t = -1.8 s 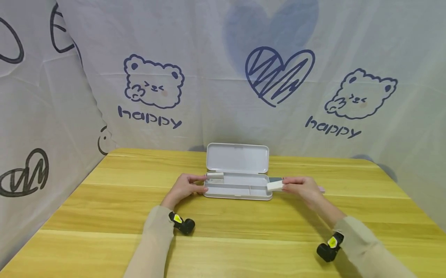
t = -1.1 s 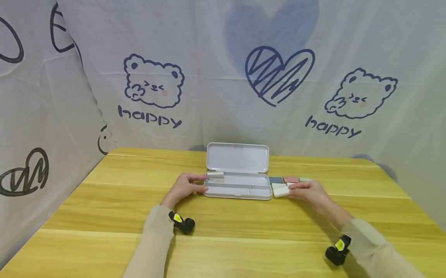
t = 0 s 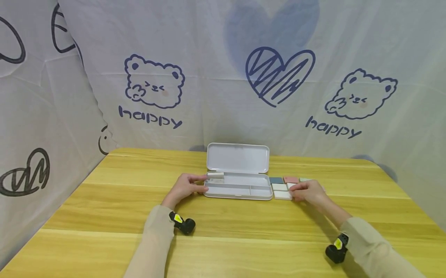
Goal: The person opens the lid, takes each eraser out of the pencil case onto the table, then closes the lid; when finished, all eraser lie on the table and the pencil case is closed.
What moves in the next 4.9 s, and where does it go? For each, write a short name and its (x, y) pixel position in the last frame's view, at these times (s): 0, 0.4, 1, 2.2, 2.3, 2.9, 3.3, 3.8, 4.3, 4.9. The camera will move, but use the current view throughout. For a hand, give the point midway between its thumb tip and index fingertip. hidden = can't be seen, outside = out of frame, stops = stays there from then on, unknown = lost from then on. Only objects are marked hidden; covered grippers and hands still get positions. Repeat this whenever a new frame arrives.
right hand: (285, 189) (281, 183) (265, 180) (229, 173) (228, 173) (221, 172) (219, 172) (220, 174) (220, 174) (223, 170)

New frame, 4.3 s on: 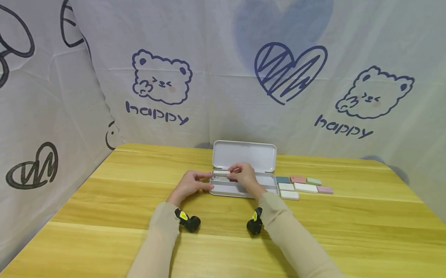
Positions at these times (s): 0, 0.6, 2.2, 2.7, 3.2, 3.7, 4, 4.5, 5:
white eraser: (222, 173) (225, 171) (263, 173) (284, 179) (300, 181) (312, 189) (312, 194) stops
right hand: (226, 172) (229, 168) (267, 170) (286, 176) (301, 180) (312, 186) (311, 191) (312, 192) (310, 194)

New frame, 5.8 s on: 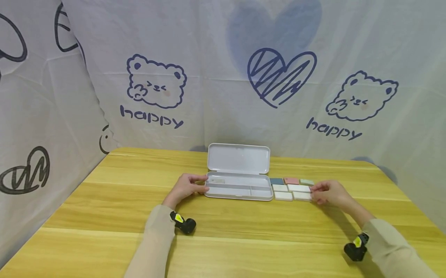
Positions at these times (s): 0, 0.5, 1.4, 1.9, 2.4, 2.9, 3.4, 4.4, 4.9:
right hand: (304, 190) (296, 185) (269, 177) (255, 175) (239, 173) (226, 172) (221, 175) stops

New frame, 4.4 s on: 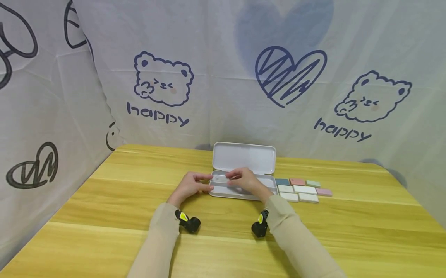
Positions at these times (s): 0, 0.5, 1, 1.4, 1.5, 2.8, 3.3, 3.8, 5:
grayish white eraser: (220, 178) (221, 179) (221, 179) (222, 178) (225, 178) (251, 181) (267, 184) (286, 187) (328, 195)
right hand: (225, 178) (226, 177) (224, 177) (226, 174) (227, 173) (255, 177) (270, 180) (287, 183) (327, 190)

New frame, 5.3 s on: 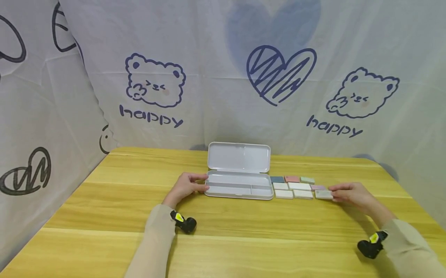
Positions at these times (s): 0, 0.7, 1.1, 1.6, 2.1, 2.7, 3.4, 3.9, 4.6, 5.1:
right hand: (321, 189) (319, 192) (318, 192) (317, 186) (301, 178) (283, 170) (259, 156) (250, 148) (242, 145) (242, 146)

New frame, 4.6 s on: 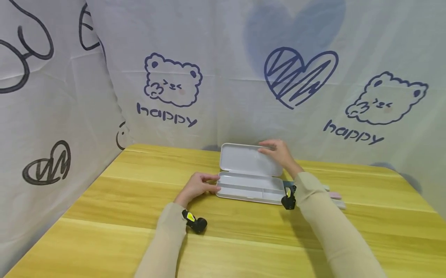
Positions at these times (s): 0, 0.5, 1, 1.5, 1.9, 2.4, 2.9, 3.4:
white pencil case lid: (251, 160) (251, 160) (251, 160) (251, 162) (250, 167) (249, 180) (249, 183) (249, 185)
right hand: (256, 147) (255, 148) (258, 148) (259, 151) (260, 163) (256, 182) (254, 188) (254, 189)

